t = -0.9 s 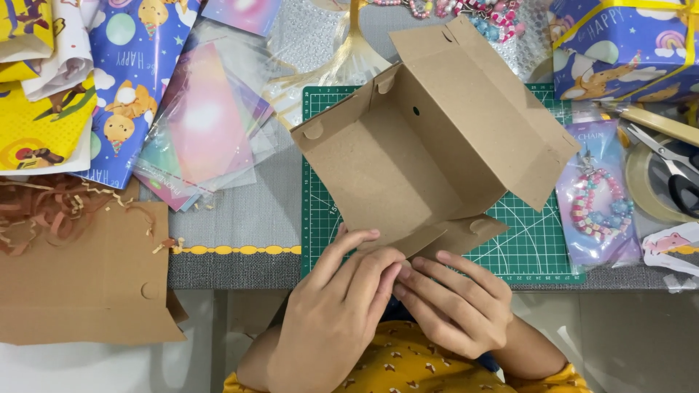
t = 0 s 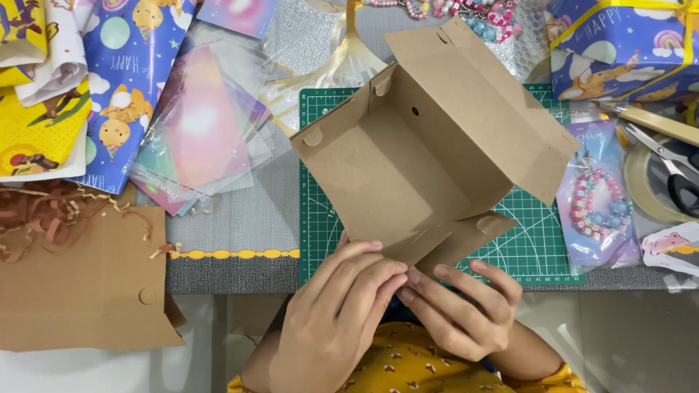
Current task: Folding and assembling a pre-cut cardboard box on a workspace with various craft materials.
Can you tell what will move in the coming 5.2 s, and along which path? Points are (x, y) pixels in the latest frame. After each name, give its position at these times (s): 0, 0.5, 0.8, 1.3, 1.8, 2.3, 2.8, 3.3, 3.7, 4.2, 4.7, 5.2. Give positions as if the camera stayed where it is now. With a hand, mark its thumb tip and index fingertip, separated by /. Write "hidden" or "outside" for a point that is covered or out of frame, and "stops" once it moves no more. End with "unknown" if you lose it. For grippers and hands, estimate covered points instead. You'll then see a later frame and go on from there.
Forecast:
brown cardboard box: (431, 142) (434, 145) (433, 146) (439, 151) (440, 152) (443, 149) (442, 149) (435, 165) stops
left hand: (402, 279)/(397, 267) (399, 281)/(394, 270) (396, 281)/(394, 273) (395, 280)/(388, 277) (386, 285)/(383, 273) (387, 280)/(383, 274) (400, 270)/(392, 260) (364, 274)/(366, 271) (441, 275)/(425, 261) (459, 242)/(456, 250) (471, 251)/(456, 247) (445, 243)/(445, 249)
right hand: (409, 294)/(409, 294) (429, 284)/(429, 284) (405, 275)/(421, 273) (408, 277)/(413, 280) (399, 275)/(414, 285) (398, 275)/(422, 285) (408, 263)/(414, 261) (458, 267)/(435, 265) (490, 276)/(493, 301) (451, 259)/(462, 266) (460, 259)/(468, 272) (458, 278)/(451, 283)

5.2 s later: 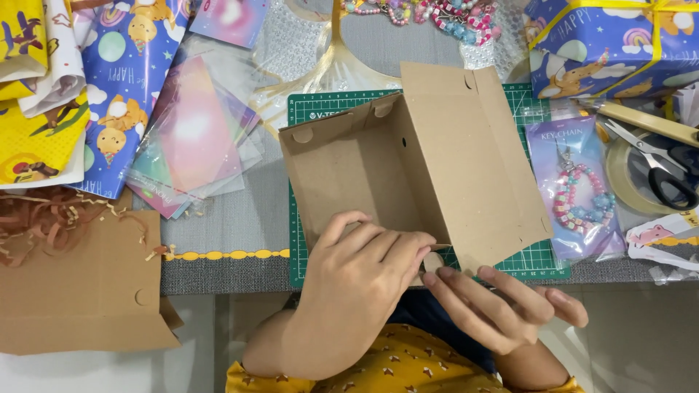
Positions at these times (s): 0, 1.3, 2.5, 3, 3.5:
brown cardboard box: (414, 166) (393, 169) (397, 168) (391, 168) (393, 173)
left hand: (424, 240)/(424, 245) (423, 256)/(416, 258) (428, 262)/(417, 267) (416, 253)/(402, 266) (391, 261)/(409, 262)
right hand: (440, 274)/(434, 279) (442, 276)/(439, 264) (443, 272)/(448, 279) (425, 272)/(452, 278) (445, 252)/(432, 255)

